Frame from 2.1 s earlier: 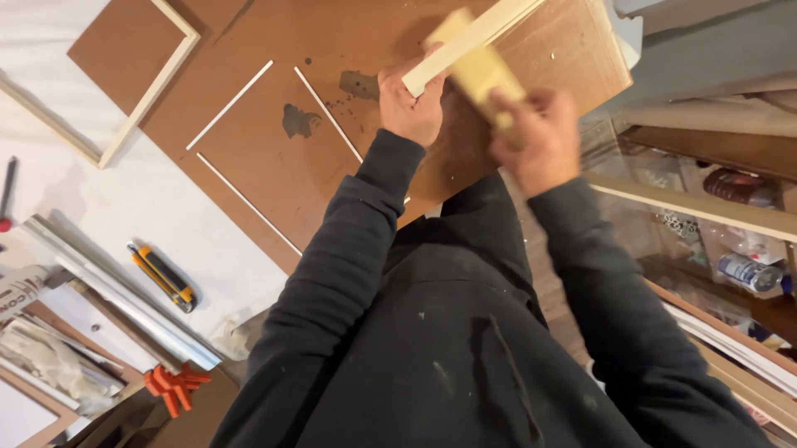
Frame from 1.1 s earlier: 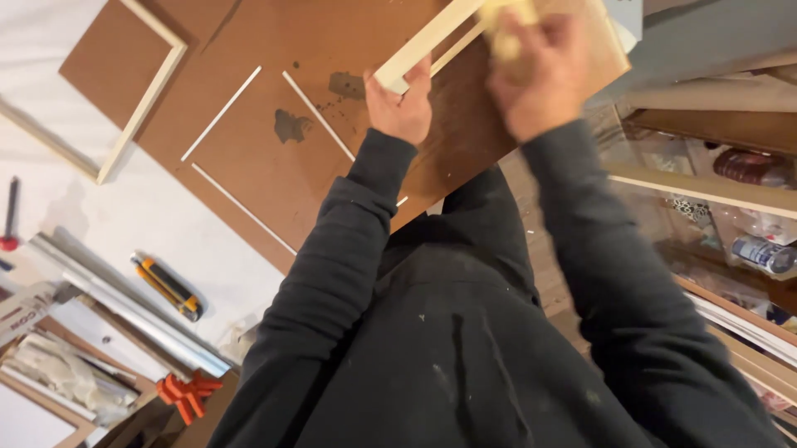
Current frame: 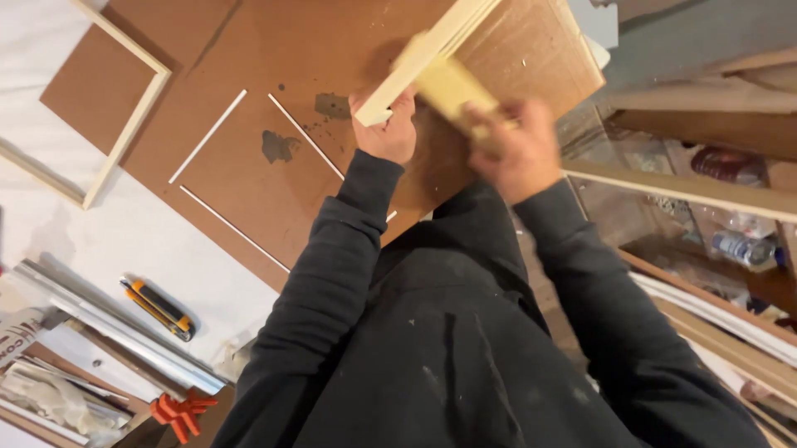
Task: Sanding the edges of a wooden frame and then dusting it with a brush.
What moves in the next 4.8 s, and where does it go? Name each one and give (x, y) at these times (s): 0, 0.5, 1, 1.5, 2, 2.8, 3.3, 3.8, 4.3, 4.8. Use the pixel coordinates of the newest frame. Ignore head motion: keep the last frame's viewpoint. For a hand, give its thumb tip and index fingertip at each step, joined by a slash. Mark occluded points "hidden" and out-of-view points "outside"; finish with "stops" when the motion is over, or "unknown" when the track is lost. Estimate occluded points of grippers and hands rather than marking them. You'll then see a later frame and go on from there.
small light wooden frame: (436, 47) (461, 44) (463, 37) outside outside (370, 10) (368, 7) (373, 12) (366, 6) (223, 93)
yellow sanding block: (451, 87) (492, 42) (495, 16) (491, 4) outside (415, 73) (401, 78) (387, 82) (485, 155) (517, 3)
left hand: (410, 87)/(408, 98) (408, 71)/(414, 87) (399, 71)/(396, 96) (349, 27)/(355, 76) (316, 2)/(325, 60) (257, 1)/(287, 17) outside/(286, 17) outside/(288, 14) outside/(286, 14) (142, 198)/(199, 204)
right hand: (481, 143)/(474, 99) (507, 123)/(505, 77) (506, 106)/(505, 60) (511, 96)/(502, 49) (514, 92)/(505, 42) (468, 130)/(455, 88) (450, 139)/(431, 97) (420, 156)/(410, 111) (502, 210)/(505, 175) (543, 58)/(538, 11)

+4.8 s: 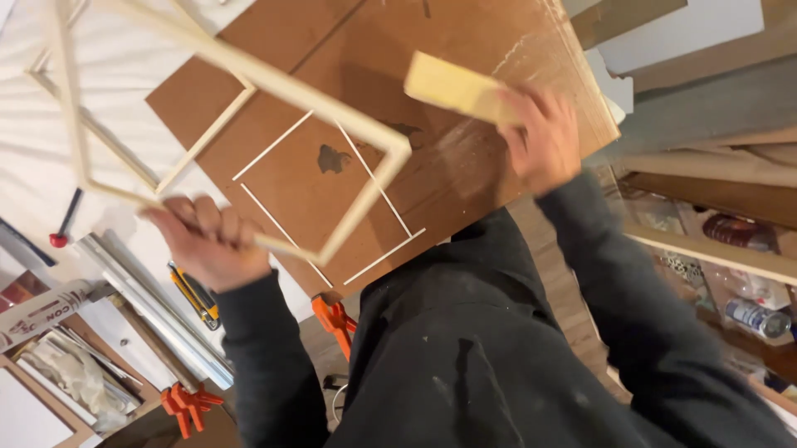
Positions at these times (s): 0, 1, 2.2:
small light wooden frame: (224, 131) (331, 178) (489, 203)
yellow sanding block: (467, 92) (307, 3) (337, 106)
left hand: (138, 212)/(187, 222) (249, 242)/(287, 243) (390, 238)/(411, 225)
right hand: (505, 130)/(500, 93) outside (591, 212)/(574, 204)

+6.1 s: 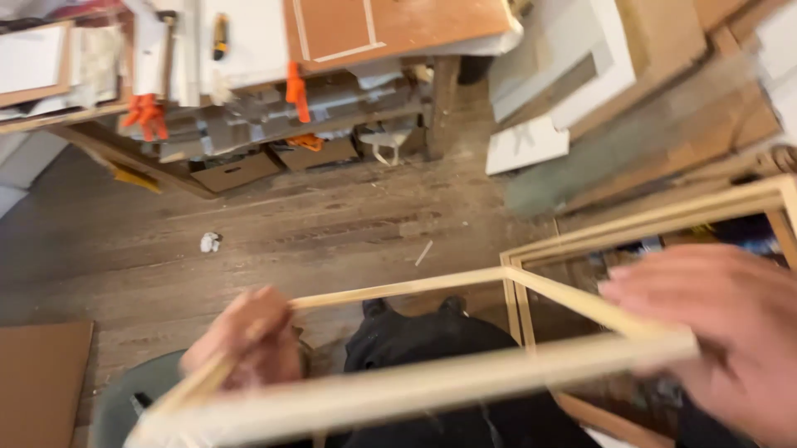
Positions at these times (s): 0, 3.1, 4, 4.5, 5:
small light wooden frame: (430, 355) (378, 303) (469, 365) outside outside
right hand: (604, 361)/(601, 318) (478, 417)/(476, 389) (505, 434)/(545, 433) outside outside

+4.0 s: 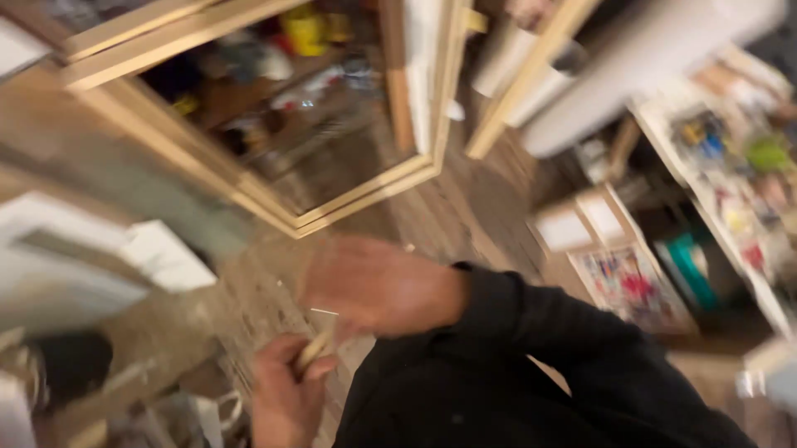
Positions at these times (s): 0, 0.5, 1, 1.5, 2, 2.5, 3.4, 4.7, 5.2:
small light wooden frame: (319, 345) (445, 297) (461, 300) (487, 279) (603, 363) (505, 413) (456, 403) (573, 443) (628, 392)
left hand: (304, 359)/(276, 343) (403, 310)/(393, 306) (385, 299)/(380, 259) (452, 262)/(453, 254) (580, 325)/(583, 315) (535, 368)/(549, 358) (498, 416)/(500, 425) outside (603, 416)/(629, 422)
right hand: (343, 326)/(318, 291) (461, 318)/(476, 301) (505, 308)/(496, 307) (534, 301)/(528, 288) (615, 417)/(620, 402) outside/(471, 447) (404, 412)/(406, 402) unknown

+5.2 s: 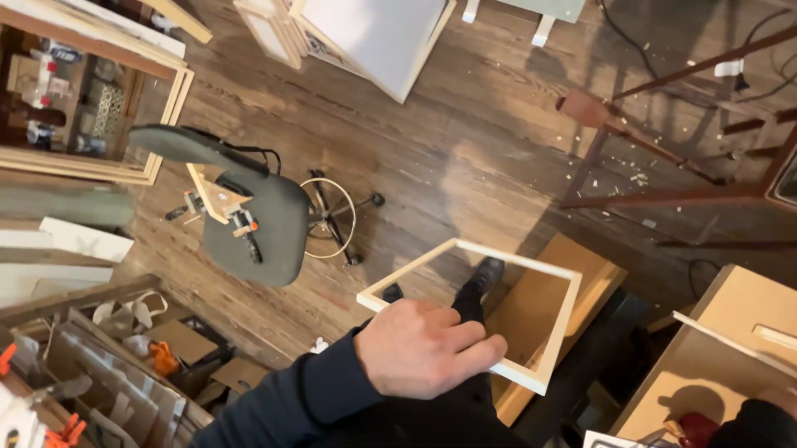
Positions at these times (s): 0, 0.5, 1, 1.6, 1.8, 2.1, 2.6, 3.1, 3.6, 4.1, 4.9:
small light wooden frame: (476, 311) (404, 326) (403, 299) (372, 194) (308, 105) (216, 165) (120, 162) (137, 351) (229, 395) (162, 417) (65, 303)
feather duster with wooden handle: hidden hidden outside hidden hidden hidden outside (124, 111) (320, 322) (230, 291) (131, 108)
left hand: (471, 360)/(494, 340) (411, 356)/(426, 338) (420, 329)/(425, 312) (391, 216)/(393, 187) (327, 123)/(320, 88) (235, 153)/(210, 135) (41, 135)/(65, 146) (171, 400)/(171, 383) outside/(218, 422) outside/(149, 432) (47, 324)/(57, 312)

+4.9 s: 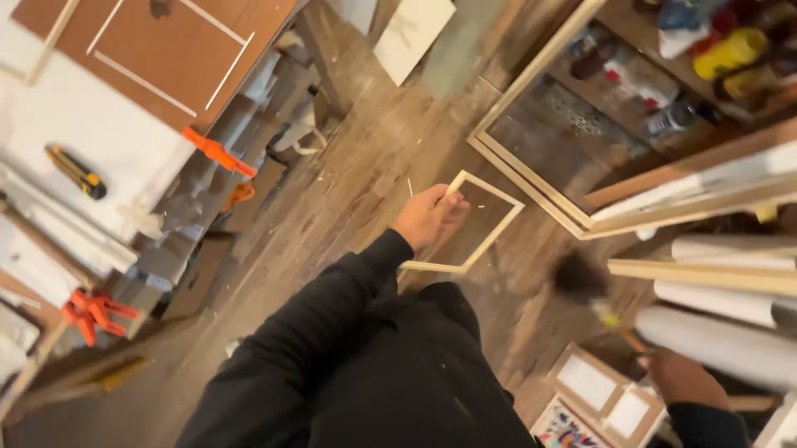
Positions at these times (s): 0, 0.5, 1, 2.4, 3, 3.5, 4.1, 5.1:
small light wooden frame: (463, 224) (448, 168) (443, 115) (419, 57) (421, 68) (413, 57) (406, 38) outside
feather duster with wooden handle: (619, 329) (606, 123) (392, 35) outside outside outside (547, 64) outside
left hand: (452, 195)/(460, 199) (435, 152)/(442, 153) (419, 103)/(428, 108) (400, 59)/(405, 60) (398, 66)/(403, 69) (390, 57)/(397, 60) (388, 43)/(395, 48) outside
right hand: (638, 357)/(640, 351) (606, 138)/(609, 121) (467, 54)/(458, 48) outside outside outside (558, 88)/(569, 99) outside/(693, 1)

